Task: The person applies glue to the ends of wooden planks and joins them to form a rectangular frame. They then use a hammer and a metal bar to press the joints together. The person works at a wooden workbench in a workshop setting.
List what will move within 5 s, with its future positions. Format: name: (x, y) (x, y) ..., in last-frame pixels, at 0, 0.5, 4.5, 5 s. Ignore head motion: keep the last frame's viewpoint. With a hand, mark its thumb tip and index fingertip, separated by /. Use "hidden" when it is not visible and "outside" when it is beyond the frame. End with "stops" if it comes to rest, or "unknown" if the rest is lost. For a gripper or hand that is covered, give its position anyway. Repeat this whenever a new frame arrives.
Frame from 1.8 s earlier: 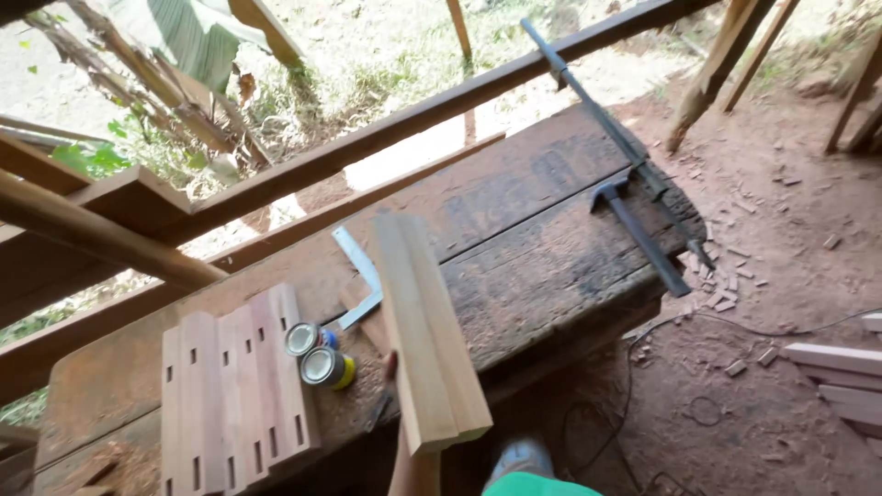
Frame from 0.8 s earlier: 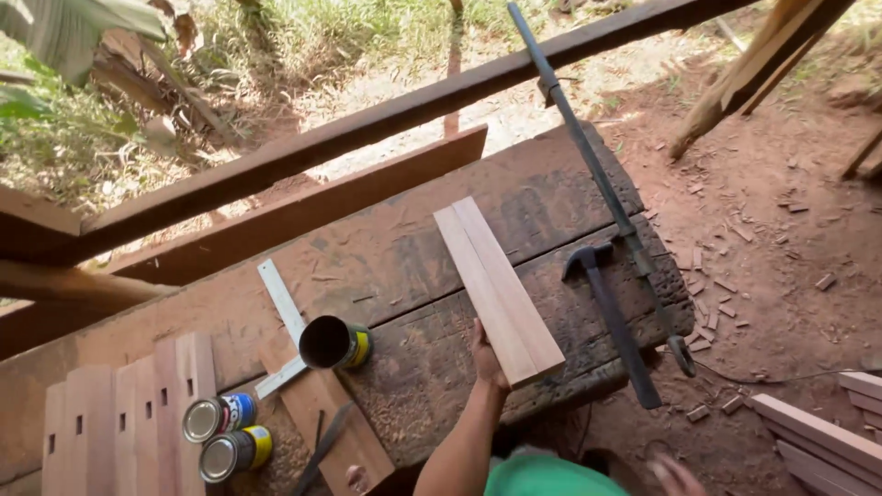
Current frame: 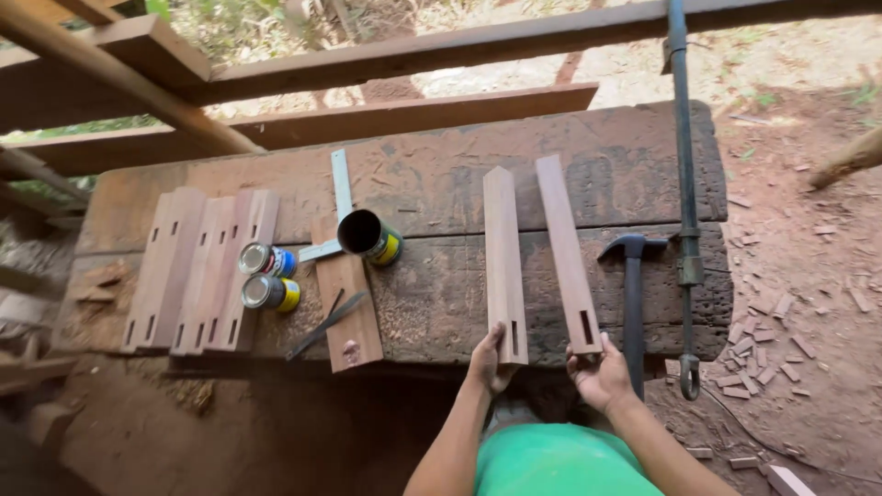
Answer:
narrow mortised wooden post: (504, 266) (488, 281) hidden (473, 248)
left hand: (499, 326)/(513, 329) (503, 363)/(484, 343) outside outside
right hand: (606, 332)/(579, 331) (599, 337)/(601, 337) unknown

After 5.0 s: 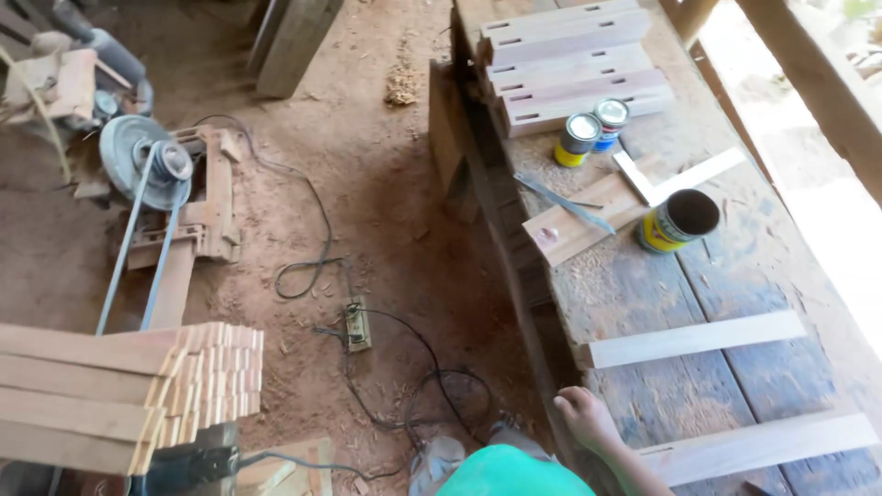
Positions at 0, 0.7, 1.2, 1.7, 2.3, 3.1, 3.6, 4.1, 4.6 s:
flat wooden plank with tenon ends: hidden (453, 250) (476, 58) (488, 102) (548, 206) (526, 152) (538, 186) stops
thin metal blade: (565, 203) (565, 203) (565, 203) (588, 203) (572, 291) (545, 265) (536, 265) (527, 251) (527, 237)
left hand: (356, 433)/(383, 413) (471, 323)/(477, 275) (476, 121)/(482, 99) (450, 111)/(476, 121) (525, 200)/(532, 207) (514, 161)/(537, 144) (522, 198)/(546, 175) (526, 195)/(548, 174) (528, 193)/(549, 173)
right hand: (560, 403)/(562, 399) (612, 374)/(610, 364) (563, 201)/(551, 203) (571, 197)/(571, 199) (568, 291)/(577, 285) (541, 275)/(549, 271) (525, 274)/(539, 272) (518, 260)/(530, 256) (519, 245)/(531, 240)

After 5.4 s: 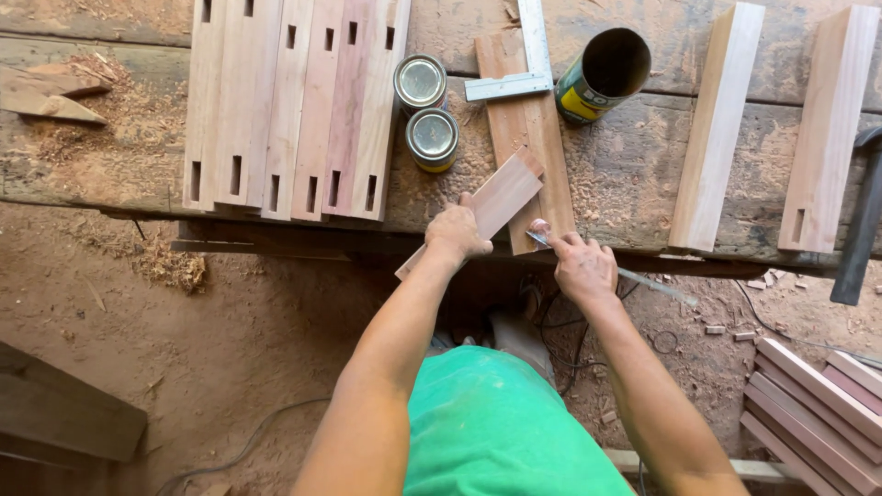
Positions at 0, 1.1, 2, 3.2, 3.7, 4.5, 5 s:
flat wooden plank with tenon ends: (474, 215) (474, 216) (564, 274) (630, 276) (638, 274) stops
thin metal blade: (615, 270) (611, 285) (693, 330) (823, 274) (813, 271) (823, 322) (823, 262)
left hand: (493, 246)/(459, 201) (492, 245)/(456, 197) (571, 312)/(549, 261) (645, 310)/(622, 263) (652, 306)/(631, 264) stops
right hand: (565, 257)/(552, 248) (571, 261)/(558, 251) (696, 339)/(694, 322) (746, 255)/(733, 247) (748, 263)/(729, 261) (763, 290)/(745, 280) (751, 254)/(732, 255)

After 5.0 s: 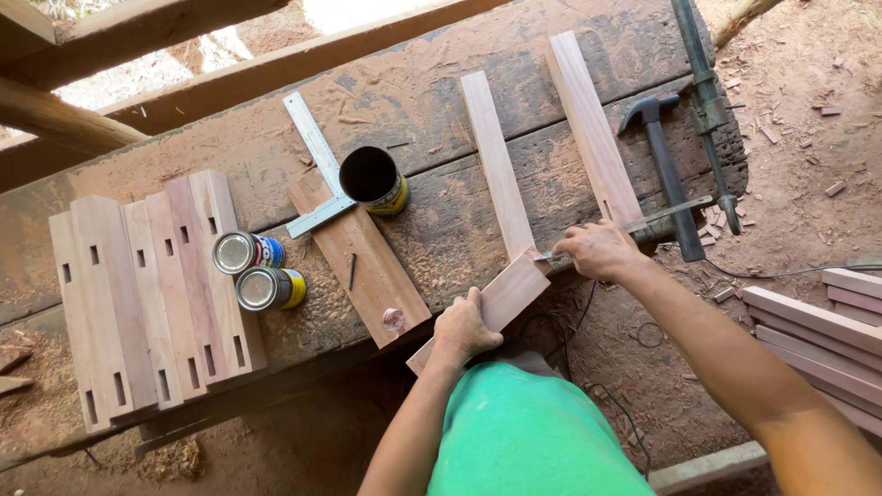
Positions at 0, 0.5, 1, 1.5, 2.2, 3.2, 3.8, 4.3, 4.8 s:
flat wooden plank with tenon ends: (482, 311) (483, 310) (486, 321) (473, 318) (462, 334) (471, 348) (467, 354) (423, 326) (222, 467)
thin metal blade: (628, 227) (600, 265) (627, 292) (545, 291) (533, 255) (637, 323) (643, 304) (570, 260) (485, 317)
left hand: (500, 336)/(475, 305) (503, 337)/(477, 303) (493, 367)/(474, 313) (480, 362)/(453, 314) (466, 369)/(466, 324) (468, 397)/(472, 339) (465, 403)/(467, 349) (427, 354)/(412, 334) (254, 460)/(242, 463)
right hand: (573, 248)/(564, 254) (617, 281)/(602, 270) (592, 297)/(574, 284) (572, 300)/(550, 288) (544, 277)/(543, 257) (585, 295)/(581, 278) (569, 286)/(567, 277) (570, 278)/(564, 252) (436, 315)/(423, 303)

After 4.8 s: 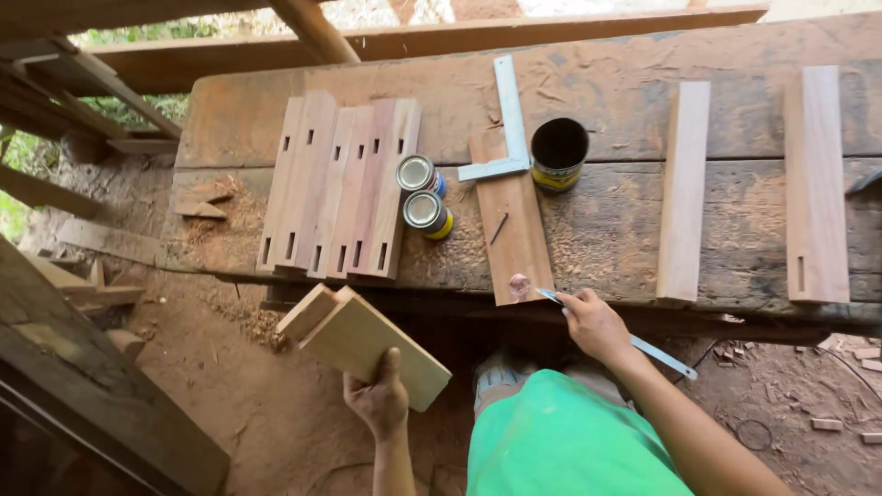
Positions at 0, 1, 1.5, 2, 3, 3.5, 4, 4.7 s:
flat wooden plank with tenon ends: (367, 346) (397, 322) (458, 333) (460, 330) (445, 328) stops
thin metal blade: (620, 335) (547, 294) (593, 285) (593, 308) (597, 312) (598, 313) (614, 306) (606, 334)
left hand: (391, 353)/(380, 351) (410, 342)/(397, 343) (451, 362)/(439, 323) (459, 353)/(437, 326) (458, 340)/(435, 322) (460, 342)/(435, 327) (450, 337)/(431, 321) (458, 323)/(440, 307)
right hand: (570, 313)/(561, 296) (558, 302)/(547, 292) (557, 296)/(528, 286) (559, 306)/(529, 295) (536, 305)/(513, 294) (532, 312)/(510, 302) (556, 294)/(532, 280) (544, 319)/(520, 298)

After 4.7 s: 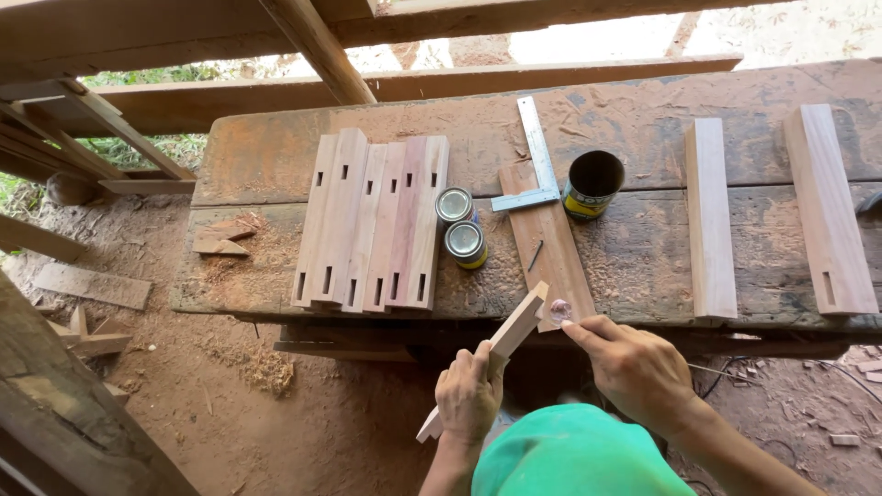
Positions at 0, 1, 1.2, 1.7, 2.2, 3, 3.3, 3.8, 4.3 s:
flat wooden plank with tenon ends: (489, 358) (482, 353) (501, 356) (449, 403) (408, 442) (406, 449) (421, 432) (464, 379) (471, 386)
thin metal blade: (664, 358) (606, 358) (627, 348) (598, 328) (591, 319) (635, 310) (591, 319) (631, 316) (649, 315)
left hand: (500, 353)/(484, 337) (453, 366)/(475, 364) (508, 409)/(475, 390) (438, 379)/(443, 395) (391, 419)/(405, 442) (387, 430)/(401, 453) (416, 419)/(413, 418) (492, 369)/(459, 375) (508, 376)/(469, 381)
right hand: (597, 345)/(572, 324) (576, 355)/(562, 345) (590, 354)/(578, 346) (605, 323)/(597, 323) (585, 324)/(583, 314) (588, 317)/(573, 310) (592, 319)/(565, 316) (568, 324)/(548, 319) (573, 327)/(552, 318)

